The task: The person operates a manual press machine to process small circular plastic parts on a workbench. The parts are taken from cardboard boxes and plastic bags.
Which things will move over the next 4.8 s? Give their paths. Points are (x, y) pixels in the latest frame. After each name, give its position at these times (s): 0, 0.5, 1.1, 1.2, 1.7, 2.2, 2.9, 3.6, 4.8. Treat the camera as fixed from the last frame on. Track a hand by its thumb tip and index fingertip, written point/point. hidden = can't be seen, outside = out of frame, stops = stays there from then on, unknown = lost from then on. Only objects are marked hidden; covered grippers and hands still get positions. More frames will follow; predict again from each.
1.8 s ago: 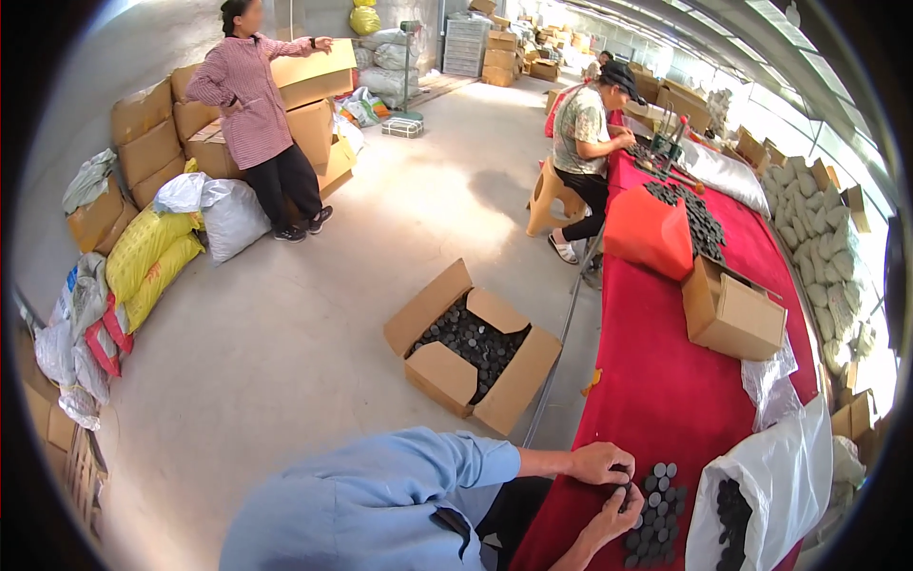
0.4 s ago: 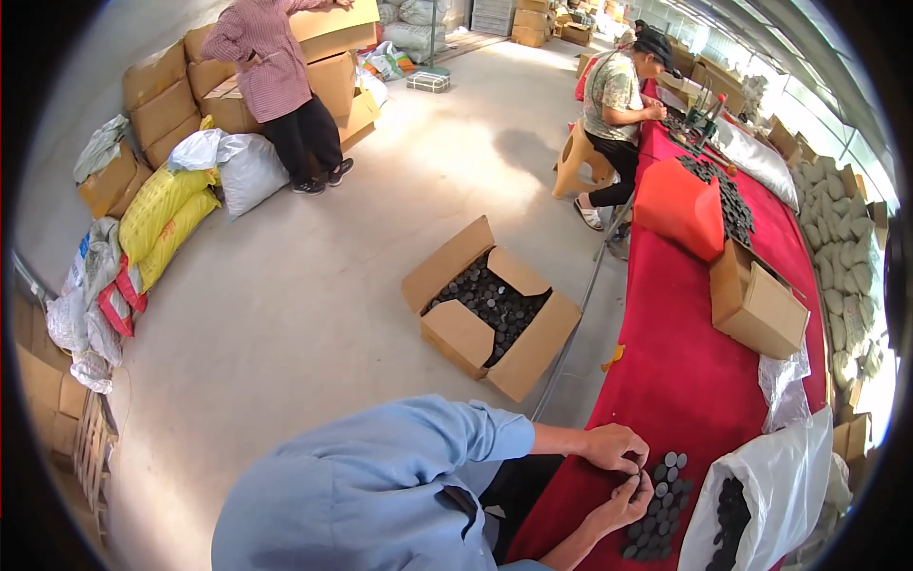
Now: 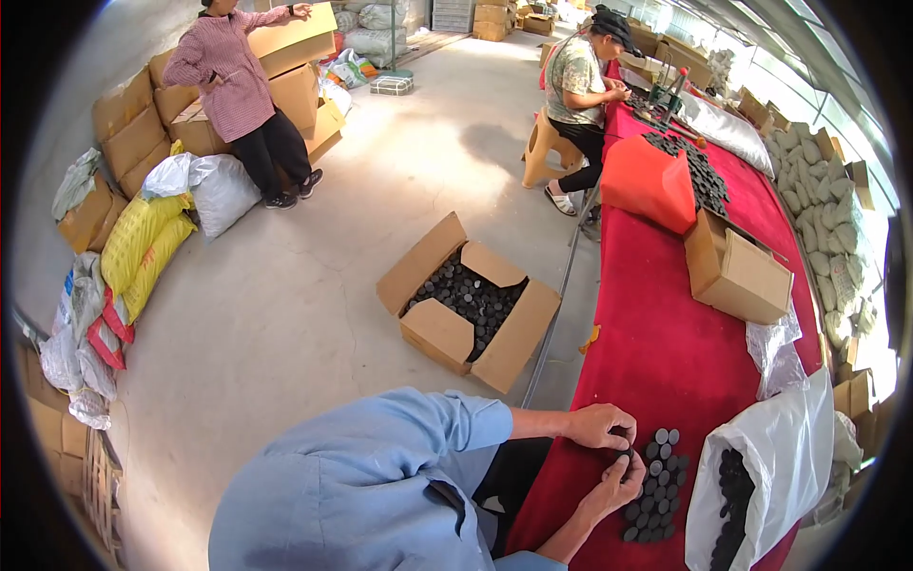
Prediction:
handful of black plastic caps: (619, 434) (617, 436) (620, 425) (625, 408) (499, 206) hidden hidden (650, 317) (618, 452)
left hand: (624, 448)/(627, 441) (620, 451)/(625, 444) (627, 431)/(632, 426) (628, 414)/(634, 415) (496, 178)/(503, 182) (502, 113)/(489, 96) (541, 134)/(539, 136) (663, 283)/(663, 315) (624, 459)/(617, 454)

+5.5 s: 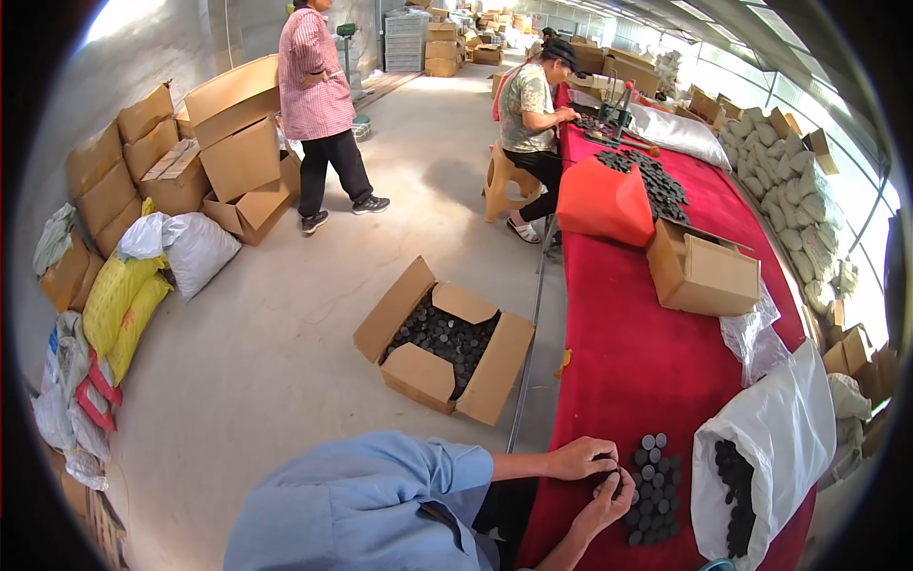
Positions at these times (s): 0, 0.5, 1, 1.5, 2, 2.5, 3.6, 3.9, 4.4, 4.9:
handful of black plastic caps: (603, 463) (602, 463) (597, 461) (592, 459) (588, 458) (589, 459) (590, 458) (588, 459) (591, 447) (606, 489)
left hand: (613, 465)/(611, 462) (609, 468)/(610, 462) (607, 467)/(607, 462) (604, 465)/(604, 461) (600, 465)/(602, 460) (601, 466)/(602, 462) (602, 465)/(601, 462) (602, 467)/(596, 465) (606, 425)/(616, 434) (609, 486)/(610, 485)

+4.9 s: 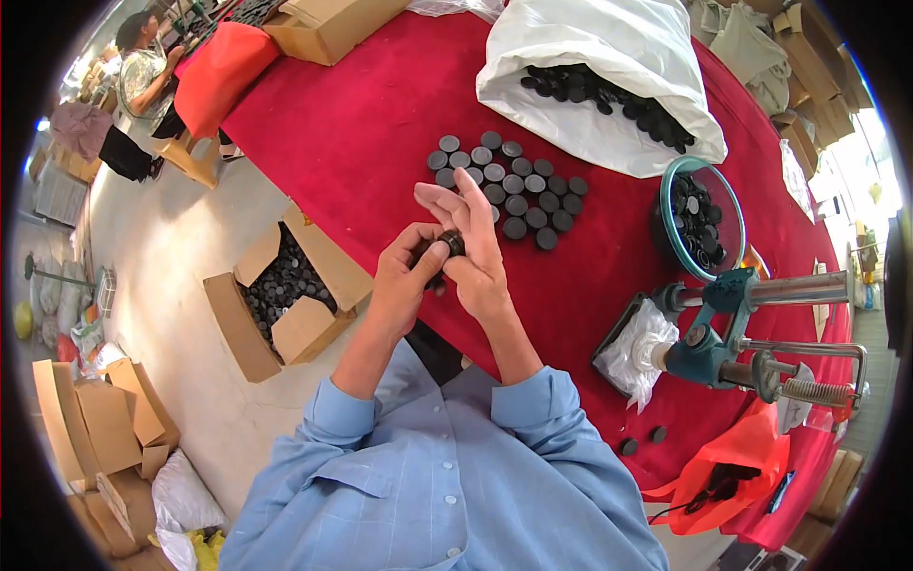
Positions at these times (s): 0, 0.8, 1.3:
handful of black plastic caps: (441, 251) (485, 330) (566, 391)
left hand: (442, 244)/(446, 238) (488, 326)/(487, 306) (567, 392)/(567, 369)
right hand: (452, 265)/(458, 170) (497, 326)/(509, 310) (581, 404)/(588, 388)

